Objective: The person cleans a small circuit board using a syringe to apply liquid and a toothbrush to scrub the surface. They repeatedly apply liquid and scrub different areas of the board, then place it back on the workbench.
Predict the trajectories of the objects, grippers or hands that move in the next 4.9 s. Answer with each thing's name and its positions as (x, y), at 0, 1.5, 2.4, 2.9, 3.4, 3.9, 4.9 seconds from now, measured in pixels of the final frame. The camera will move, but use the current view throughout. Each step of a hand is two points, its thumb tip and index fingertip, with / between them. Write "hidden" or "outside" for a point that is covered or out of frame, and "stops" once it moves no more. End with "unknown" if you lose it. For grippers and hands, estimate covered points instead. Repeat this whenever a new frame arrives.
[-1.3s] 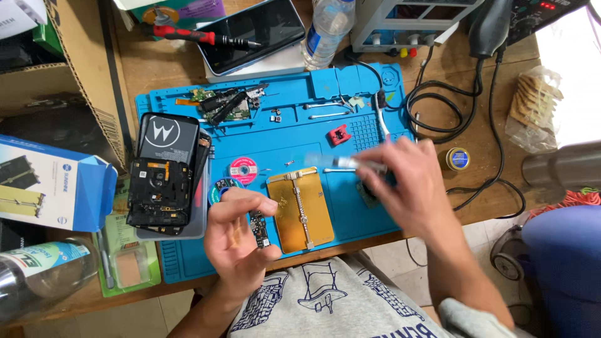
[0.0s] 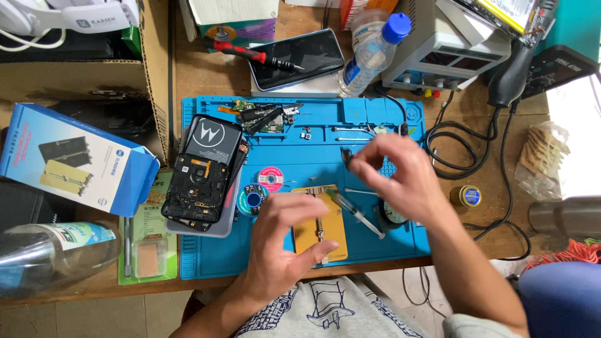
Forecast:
clear syringe with needle: (356, 213) (356, 213) (356, 213) (356, 213) (393, 206) (392, 195) (357, 181)
small black circuit board: (347, 158) hidden hidden (300, 150) stops
left hand: (336, 244)/(323, 210) (353, 282)/(340, 275) (353, 292)/(355, 280) (347, 258)/(332, 250) (319, 211)/(320, 190) (329, 241)/(323, 222) (333, 241)/(322, 208)
right hand: (352, 166)/(355, 172) (204, 218)/(179, 153) (211, 198)/(177, 118) (381, 213)/(392, 207) (389, 218)/(400, 209) (390, 213)/(404, 207) (382, 202)/(392, 200)

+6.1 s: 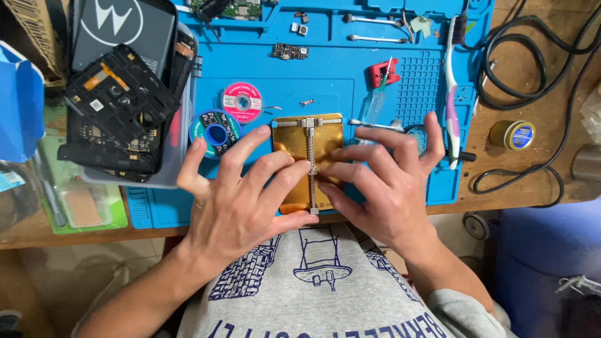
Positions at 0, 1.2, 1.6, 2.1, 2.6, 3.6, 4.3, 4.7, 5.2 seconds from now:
left hand: (324, 215)/(301, 165) (299, 187)/(279, 197) (286, 183)/(273, 205) (300, 193)/(275, 206) (314, 203)/(282, 199) (316, 203)/(288, 191) (316, 209)/(292, 192) (318, 215)/(298, 176) (319, 212)/(296, 164)
right hand: (316, 179)/(325, 174) (302, 155)/(326, 167) (299, 153)/(322, 169) (306, 153)/(324, 171) (299, 169)/(319, 124) (303, 167)/(325, 159) (316, 162)/(322, 148) (315, 170)/(323, 167) (315, 160)/(322, 161)

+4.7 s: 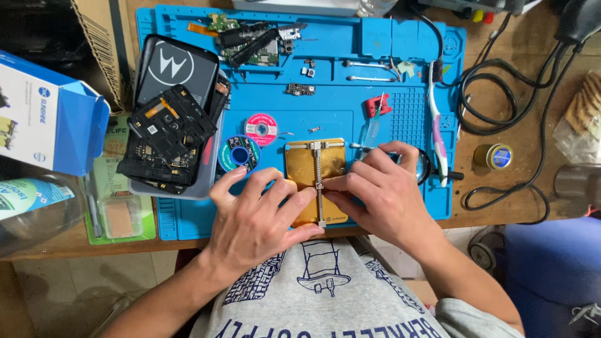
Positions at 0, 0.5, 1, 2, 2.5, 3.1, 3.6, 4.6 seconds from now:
left hand: (326, 226)/(309, 189) (327, 223)/(307, 180) (323, 224)/(306, 178) (312, 183)/(307, 189) (304, 173)/(301, 194) (293, 178)/(292, 201) (285, 189)/(286, 200) (334, 233)/(309, 191)
right hand: (324, 184)/(330, 182) (323, 176)/(329, 176) (316, 179)/(325, 179) (321, 188)/(330, 189) (320, 183)/(326, 188) (317, 185)/(334, 196) (313, 193)/(339, 198) (319, 201)/(343, 164)

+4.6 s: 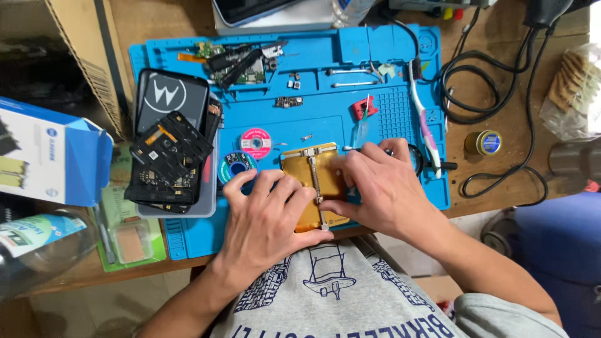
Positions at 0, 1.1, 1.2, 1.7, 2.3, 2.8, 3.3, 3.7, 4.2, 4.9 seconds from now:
pink desoldering wick spool: (255, 143) (255, 143) (255, 143) (255, 143) (255, 143) (255, 143) (259, 149) (321, 200) (346, 197) (344, 200)
small snippet of copper wick: (306, 137) (306, 137) (307, 132) (313, 107) (321, 69) (323, 115) stops
left hand: (336, 236)/(306, 198) (345, 247)/(319, 206) (348, 252)/(323, 219) (335, 238)/(318, 232) (334, 238)/(321, 231) (333, 233)/(320, 229) (332, 236)/(320, 234) (312, 266)/(309, 193) (344, 219)/(345, 199) (348, 218)/(336, 204)
right hand: (317, 206)/(336, 169) (331, 145)/(336, 137) (320, 142)/(332, 134) (306, 130)/(320, 124) (330, 84)/(331, 70) (320, 91)/(313, 89) (261, 153)/(269, 138) (330, 204)/(340, 206) (409, 215)/(403, 184) (392, 213)/(384, 198)

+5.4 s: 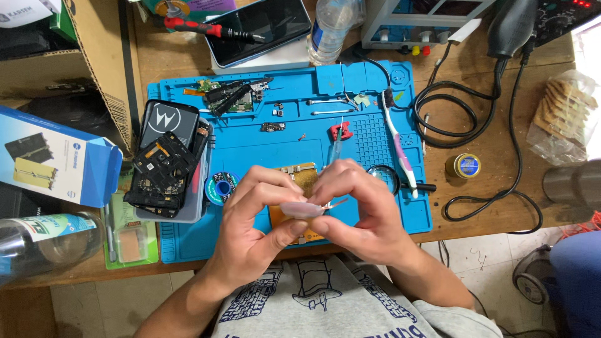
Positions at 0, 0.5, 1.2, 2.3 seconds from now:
pink desoldering wick spool: (301, 209) (291, 203) (297, 185) (276, 187)
left hand: (302, 224)/(303, 202) (287, 211)/(275, 205) (285, 200)/(268, 183) (266, 192)/(259, 200)
right hand: (318, 221)/(318, 204) (303, 209)/(313, 198) (312, 193)/(325, 187) (280, 184)/(291, 184)

